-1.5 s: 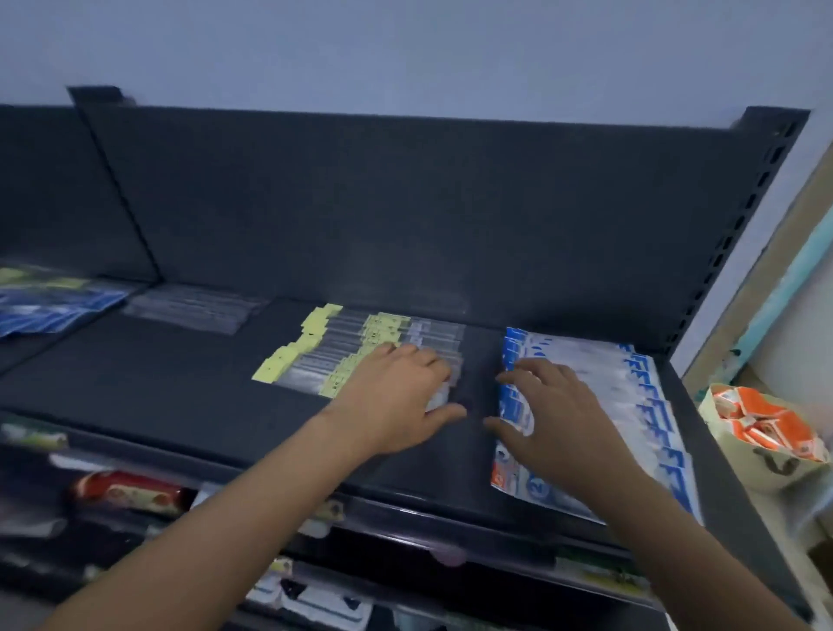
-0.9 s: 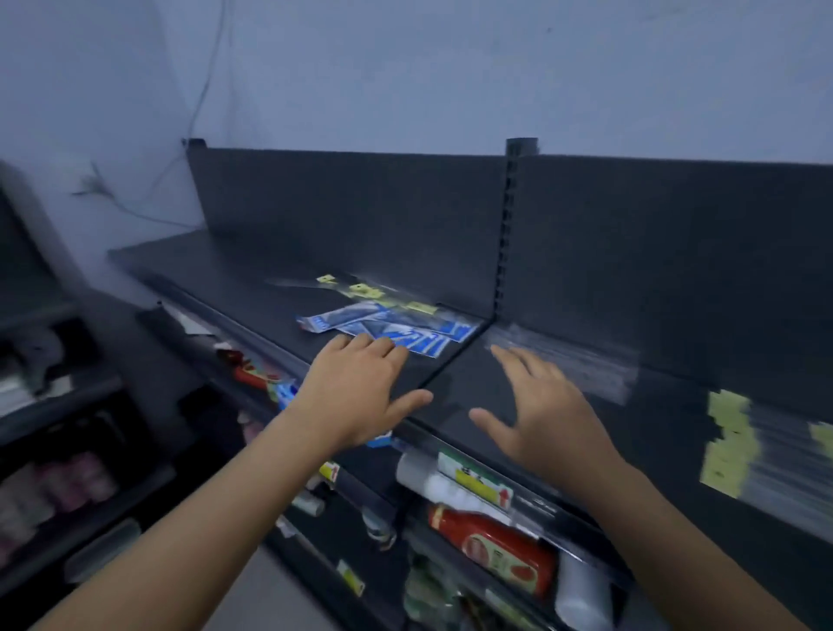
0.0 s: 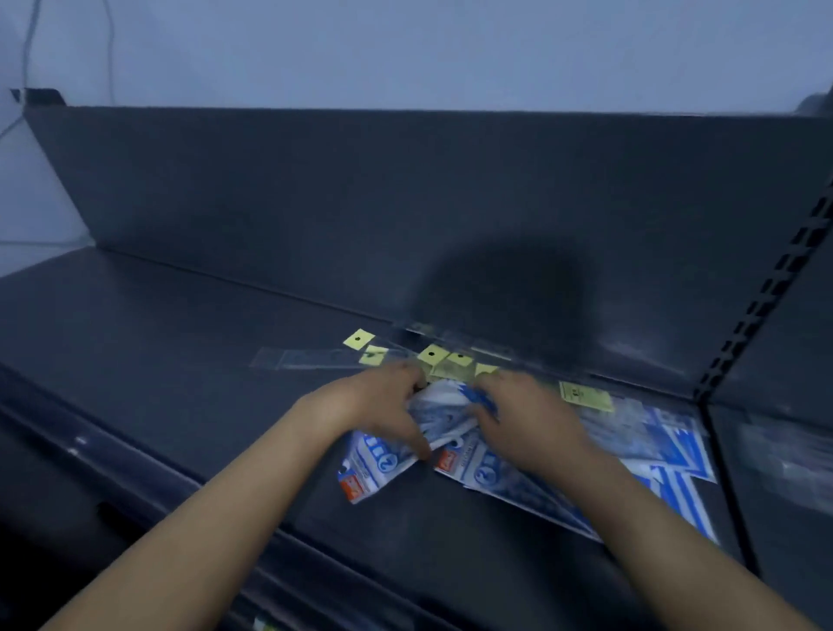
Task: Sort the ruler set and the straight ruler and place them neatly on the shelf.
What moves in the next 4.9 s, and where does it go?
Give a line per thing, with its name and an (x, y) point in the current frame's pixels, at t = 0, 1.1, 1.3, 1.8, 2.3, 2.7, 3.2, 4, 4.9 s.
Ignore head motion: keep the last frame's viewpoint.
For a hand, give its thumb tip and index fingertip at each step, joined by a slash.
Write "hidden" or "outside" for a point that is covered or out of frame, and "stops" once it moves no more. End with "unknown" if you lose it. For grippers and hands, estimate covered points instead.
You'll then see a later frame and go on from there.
blue and white set square pack: (406, 442) (411, 350) (437, 339) (638, 375) outside outside outside hidden hidden
straight ruler with yellow label: (592, 399) (538, 416) (557, 409) (810, 548) outside outside outside outside hidden
left hand: (431, 453)/(424, 393) (421, 350)/(442, 341) (446, 336)/(459, 327) (636, 373)/(647, 363) outside outside outside unknown
right hand: (471, 396)/(467, 382) (517, 410)/(536, 398) (519, 395)/(540, 399) (777, 515)/(755, 496) outside outside unknown

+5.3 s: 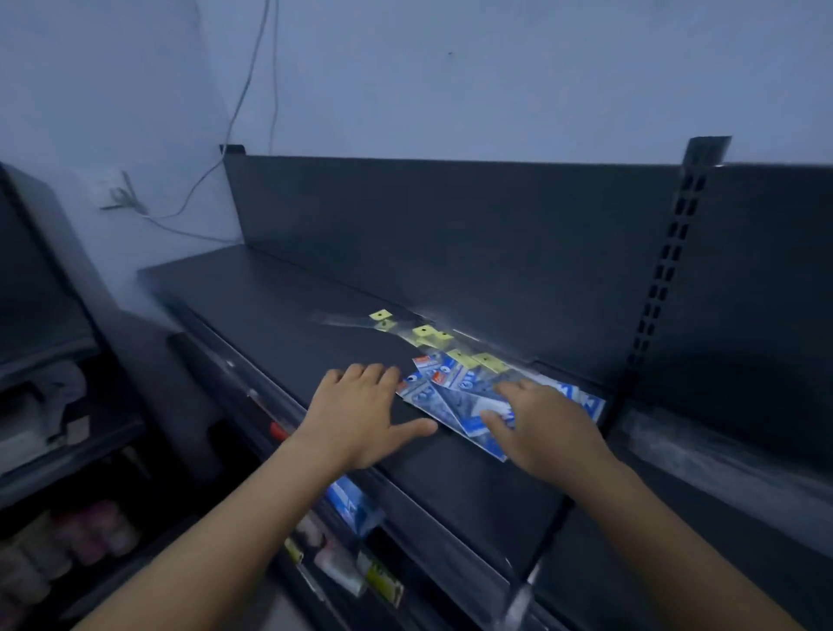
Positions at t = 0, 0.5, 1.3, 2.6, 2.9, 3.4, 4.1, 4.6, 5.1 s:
blue and white set square pack: (492, 389) (492, 389) (487, 393) (451, 344) (571, 413) outside hidden hidden hidden
straight ruler with yellow label: (488, 363) (488, 363) (502, 369) (592, 459) outside outside outside stops
left hand: (436, 421)/(399, 363) (458, 374)/(444, 366) (452, 395)/(477, 370) (458, 335)/(460, 339) (575, 395)/(563, 401) outside unknown
right hand: (481, 406)/(491, 381) (488, 360)/(499, 357) (502, 373)/(515, 366) (597, 451)/(579, 445) outside/(794, 596) outside unknown

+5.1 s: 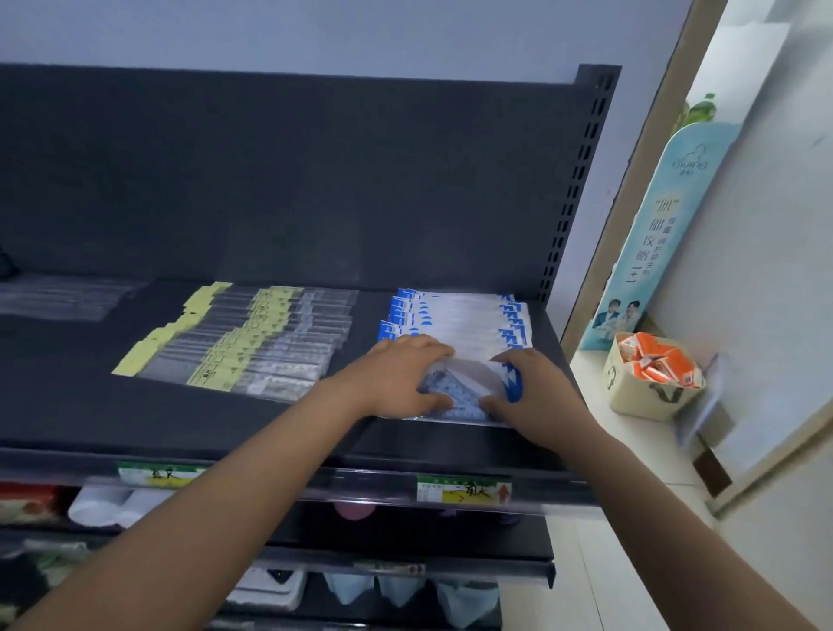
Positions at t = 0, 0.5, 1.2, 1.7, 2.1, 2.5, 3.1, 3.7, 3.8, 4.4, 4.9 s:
blue and white set square pack: (458, 394) (436, 397) stops
blue and white set square pack: outside outside outside outside outside outside outside outside outside outside (61, 342)
left hand: (454, 399)/(456, 343) (384, 388)/(373, 324) outside outside outside outside outside outside outside (16, 310)/(24, 295) (83, 327)/(64, 318)
right hand: (479, 397)/(490, 353) (412, 368)/(420, 319) outside outside outside outside outside outside outside outside (105, 330)/(99, 337)

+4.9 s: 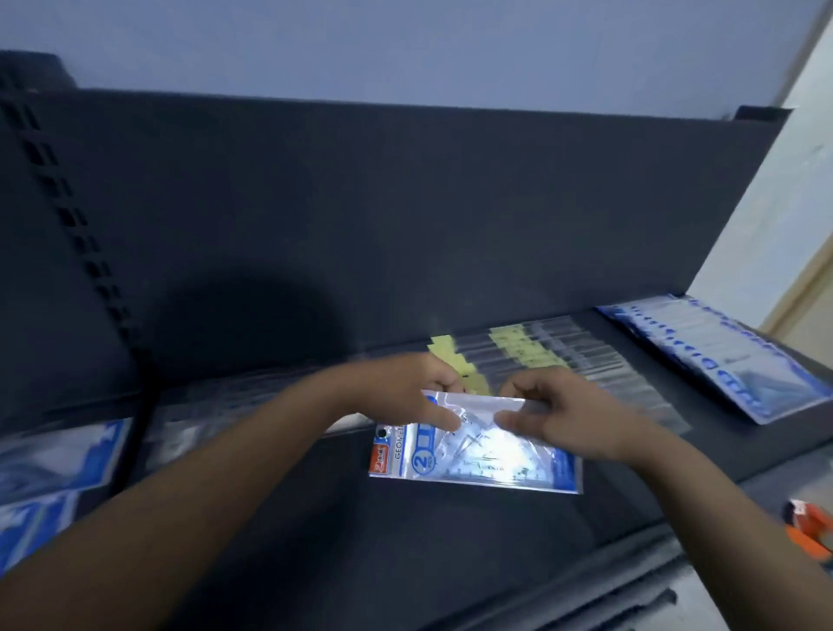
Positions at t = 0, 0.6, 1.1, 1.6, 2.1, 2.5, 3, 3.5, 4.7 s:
blue and white set square pack: (476, 445) (776, 395) (783, 404) (790, 405) stops
left hand: (463, 420)/(451, 416) (754, 381)/(742, 372) (766, 392)/(744, 370) (793, 383)/(682, 366) outside outside outside outside outside
right hand: (495, 417)/(511, 425) (801, 384)/(801, 370) (810, 386)/(806, 362) outside/(759, 324) (805, 582)/(644, 460) outside/(237, 550) outside outside outside

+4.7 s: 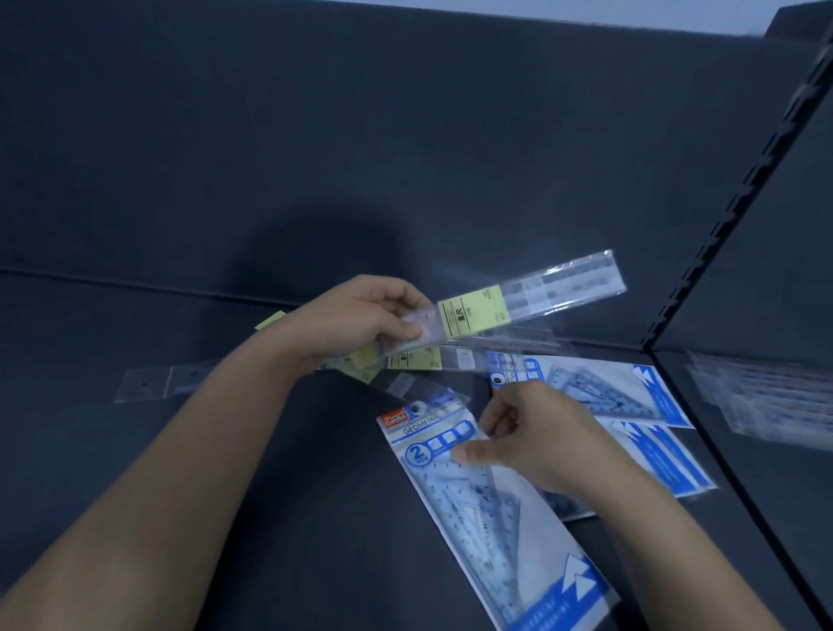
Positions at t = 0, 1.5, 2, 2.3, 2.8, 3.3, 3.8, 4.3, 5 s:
blue and white set square pack: (492, 520) outside outside outside outside outside outside outside outside
straight ruler with yellow label: (476, 312) outside outside outside outside stops
left hand: (414, 333)/(431, 324) outside outside outside outside outside outside outside outside
right hand: (447, 450)/(493, 438) outside outside outside outside outside outside outside outside

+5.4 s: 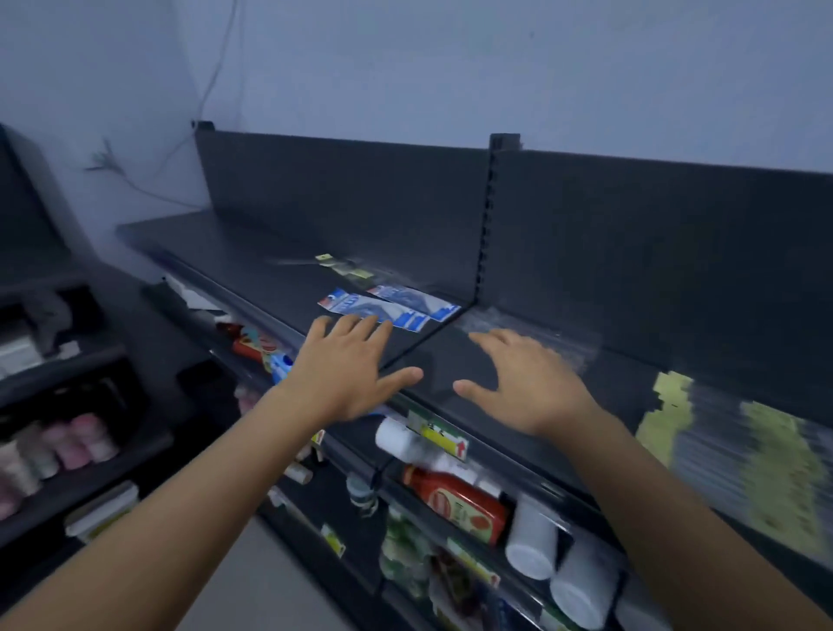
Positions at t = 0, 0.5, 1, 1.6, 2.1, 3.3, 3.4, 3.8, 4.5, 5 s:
blue and white set square pack: (374, 310) (368, 314) (332, 308) (339, 311) (345, 299) (546, 419) (555, 418) (710, 472) outside outside
straight ruler in clear sleeve: (297, 261) (297, 261) (292, 252) (310, 260) (315, 220) (510, 338) (502, 333) (502, 333) hidden hidden
left hand: (421, 366)/(391, 313) (335, 299)/(321, 274) (307, 262)/(311, 252) (306, 270)/(305, 267) (320, 224)/(319, 227) (534, 337)/(535, 332) (549, 338)/(551, 346) (691, 414)/(675, 413) outside outside
right hand: (452, 377)/(468, 323) (360, 314)/(375, 312) (303, 283)/(311, 281) (302, 286)/(318, 278) (309, 267)/(321, 262) (525, 380)/(529, 367) (535, 379)/(540, 365) (732, 459)/(742, 455) outside outside

